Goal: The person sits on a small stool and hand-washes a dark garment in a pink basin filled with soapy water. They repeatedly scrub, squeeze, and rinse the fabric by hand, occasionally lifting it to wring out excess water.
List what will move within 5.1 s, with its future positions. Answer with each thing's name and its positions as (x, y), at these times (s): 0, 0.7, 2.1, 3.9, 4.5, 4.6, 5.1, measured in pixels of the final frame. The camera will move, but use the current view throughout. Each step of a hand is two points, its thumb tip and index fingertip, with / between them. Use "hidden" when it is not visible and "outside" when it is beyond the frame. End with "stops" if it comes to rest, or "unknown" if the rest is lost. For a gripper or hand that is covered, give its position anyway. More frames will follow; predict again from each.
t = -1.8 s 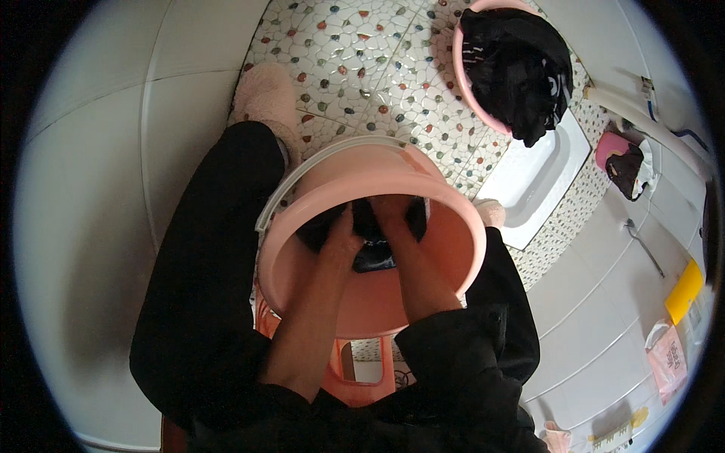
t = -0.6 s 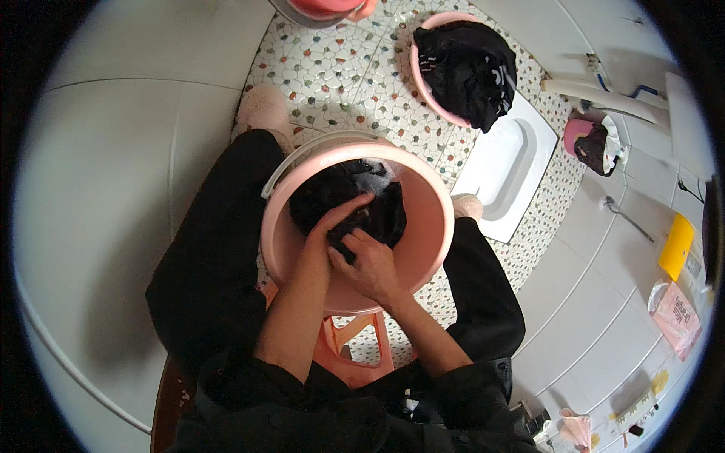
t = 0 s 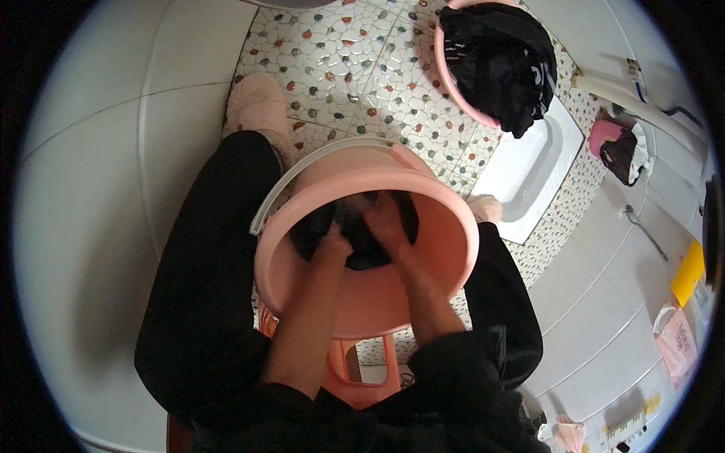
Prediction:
left hand: (334, 208)/(348, 204) (329, 204)/(347, 201) (335, 202)/(350, 198) (347, 199)/(356, 200) (336, 209)/(344, 208) (347, 202)/(353, 203) (343, 199)/(358, 194)
right hand: (354, 199)/(366, 180) (347, 220)/(354, 207) (356, 230)/(371, 219) (365, 199)/(378, 190) (342, 224)/(359, 209) (368, 187)/(385, 183) (349, 219)/(374, 181)

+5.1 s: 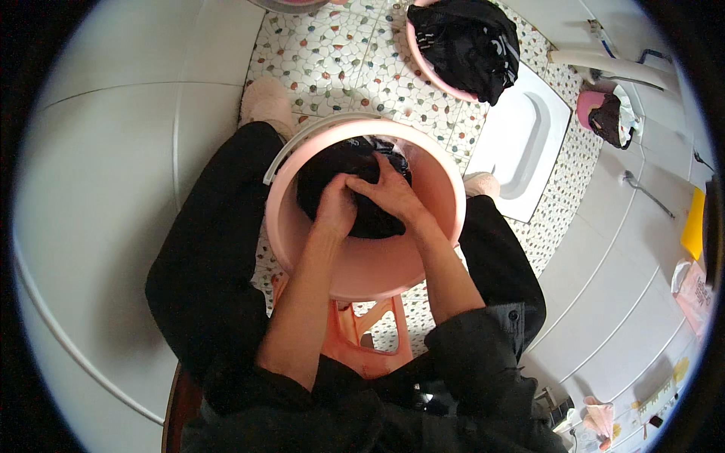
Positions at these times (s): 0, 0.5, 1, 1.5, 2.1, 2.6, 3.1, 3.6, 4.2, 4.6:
dark wet garment: (356, 193) (357, 192) (354, 210) (358, 202) (352, 201) (363, 204) (358, 210) (348, 204) (354, 200) (354, 203)
left hand: (348, 172)/(361, 169) (354, 149)/(367, 158) (341, 187)/(350, 188) (344, 176)/(359, 176) (343, 183)/(355, 182) (356, 177)/(366, 178) (347, 182)/(358, 183) (336, 189)/(349, 186) (332, 188)/(346, 186) (339, 175)/(355, 172)
right hand: (354, 189)/(375, 158) (368, 237)/(369, 197) (352, 166)/(366, 163) (350, 230)/(356, 210) (346, 194)/(352, 171) (373, 160)/(381, 154) (364, 170)/(372, 167) (343, 194)/(351, 193) (334, 205)/(344, 196) (365, 169)/(373, 165)

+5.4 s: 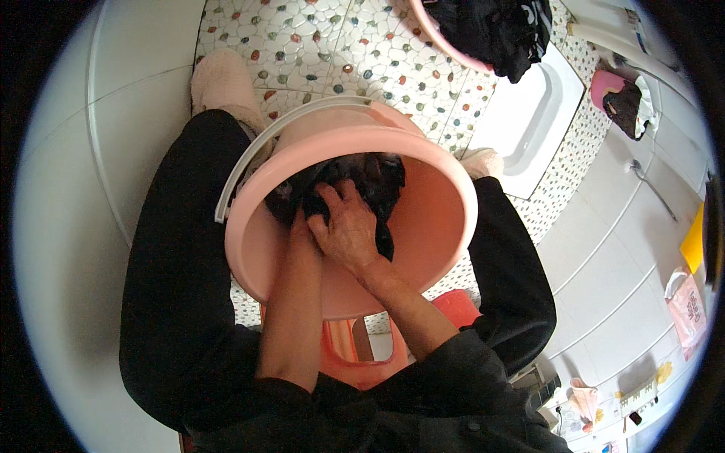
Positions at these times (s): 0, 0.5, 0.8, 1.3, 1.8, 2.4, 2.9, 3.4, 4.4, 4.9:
dark wet garment: (338, 190) (341, 184) (341, 184) (349, 208) (332, 184) (337, 189) (323, 192) (331, 197) (343, 191) (331, 196)
left hand: (312, 175)/(327, 168) (324, 153)/(337, 146) (311, 151)/(321, 134) (325, 142)/(355, 152) (316, 179)/(325, 177) (338, 162)/(345, 165) (318, 182)/(330, 176) (320, 181)/(337, 179) (330, 188)/(333, 179) (325, 181)/(333, 178)
right hand: (318, 215)/(325, 189) (357, 154)/(369, 134) (339, 236)/(355, 186) (369, 277)/(373, 239) (359, 146)/(370, 148) (355, 162)/(364, 155) (336, 171)/(357, 162) (322, 219)/(339, 191) (356, 157)/(371, 149) (341, 164)/(359, 157)

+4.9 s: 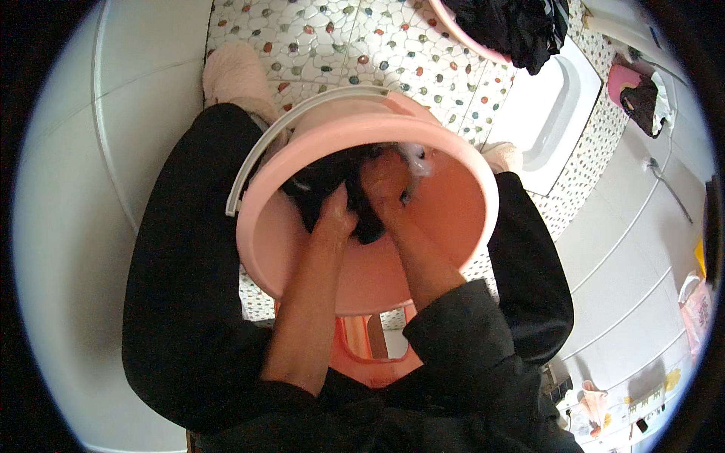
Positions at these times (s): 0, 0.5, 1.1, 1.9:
dark wet garment: (349, 188) (348, 191) (358, 179) (378, 246)
left hand: (343, 172)/(351, 170) (333, 173)/(345, 167) (346, 168)/(354, 165) (391, 264)/(410, 250)
right hand: (360, 155)/(378, 148) (328, 209)/(354, 180) (383, 197)/(398, 179) (375, 266)/(396, 202)

